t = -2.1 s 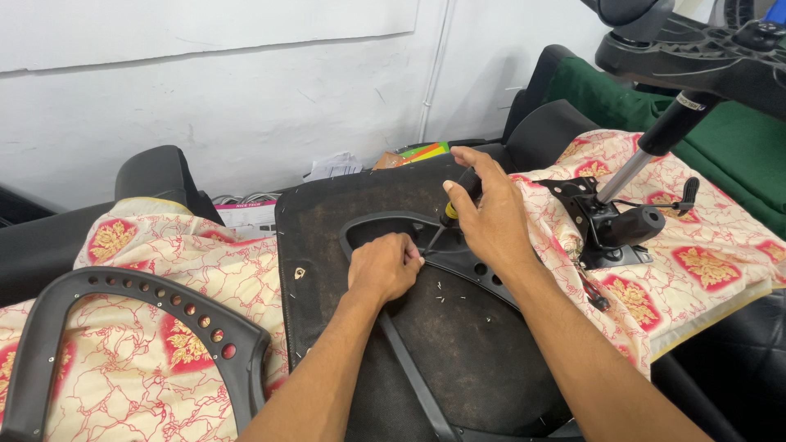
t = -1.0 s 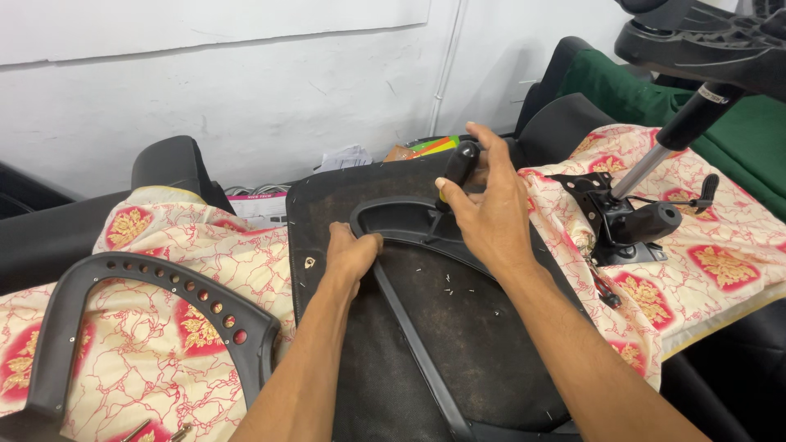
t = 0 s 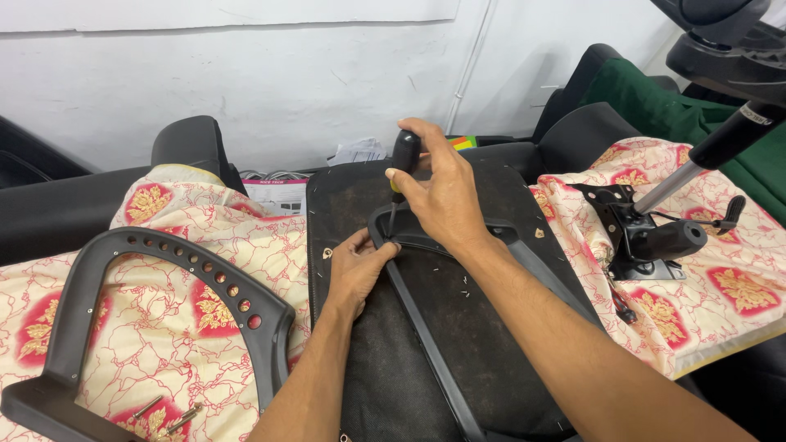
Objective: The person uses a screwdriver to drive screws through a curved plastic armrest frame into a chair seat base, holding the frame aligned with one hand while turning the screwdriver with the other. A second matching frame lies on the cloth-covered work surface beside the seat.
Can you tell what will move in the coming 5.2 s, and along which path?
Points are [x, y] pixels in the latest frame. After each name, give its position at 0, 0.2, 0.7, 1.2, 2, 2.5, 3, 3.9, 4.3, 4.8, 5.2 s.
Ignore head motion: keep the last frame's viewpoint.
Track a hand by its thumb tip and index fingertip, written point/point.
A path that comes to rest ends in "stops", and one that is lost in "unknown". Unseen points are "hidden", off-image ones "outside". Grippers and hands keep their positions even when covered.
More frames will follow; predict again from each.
right hand: [390, 172]/[401, 125] [368, 180]/[377, 129] [365, 165]/[377, 133] [378, 157]/[393, 128] [371, 158]/[382, 134] [370, 148]/[385, 134] [368, 157]/[371, 134] [384, 148]/[388, 115] [382, 148]/[379, 122] [401, 143]/[394, 119] [398, 144]/[398, 124]

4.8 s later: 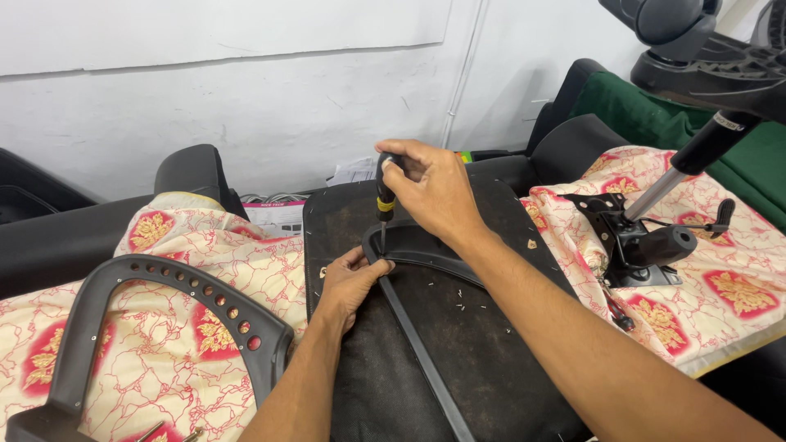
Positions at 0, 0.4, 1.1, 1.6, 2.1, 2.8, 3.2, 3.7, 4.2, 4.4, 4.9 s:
curved black plastic armrest frame: [424, 248] [425, 248] [418, 248] [414, 248] [408, 249] [409, 248] [409, 248] [407, 247] [409, 249] [407, 250] [416, 249]
right hand: [383, 163]/[375, 141] [381, 164]/[381, 145] [373, 165]/[375, 149] [372, 166]/[381, 148] [373, 162]/[385, 150] [374, 164]/[385, 148] [376, 167]/[385, 150] [383, 167]/[388, 151] [383, 169]/[385, 151] [376, 170]/[387, 153] [388, 166]/[395, 143]

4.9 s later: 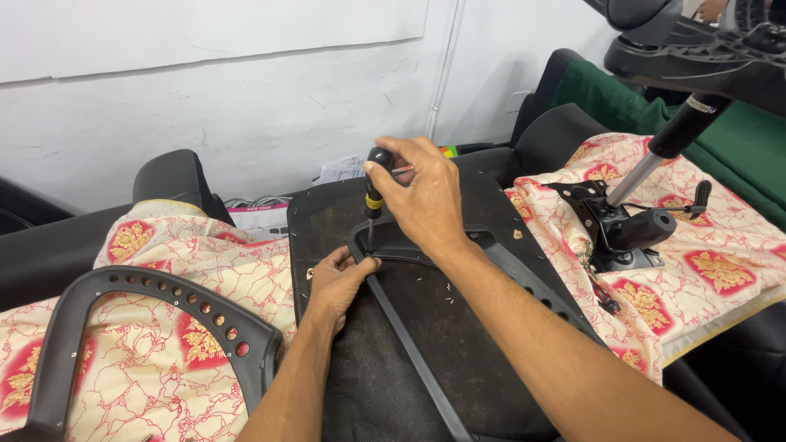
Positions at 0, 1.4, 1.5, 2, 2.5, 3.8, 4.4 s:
right hand: [370, 164]/[376, 140] [360, 174]/[357, 146] [347, 178]/[353, 149] [362, 167]/[370, 123] [365, 166]/[361, 139] [364, 172]/[366, 136] [357, 176]/[361, 142]

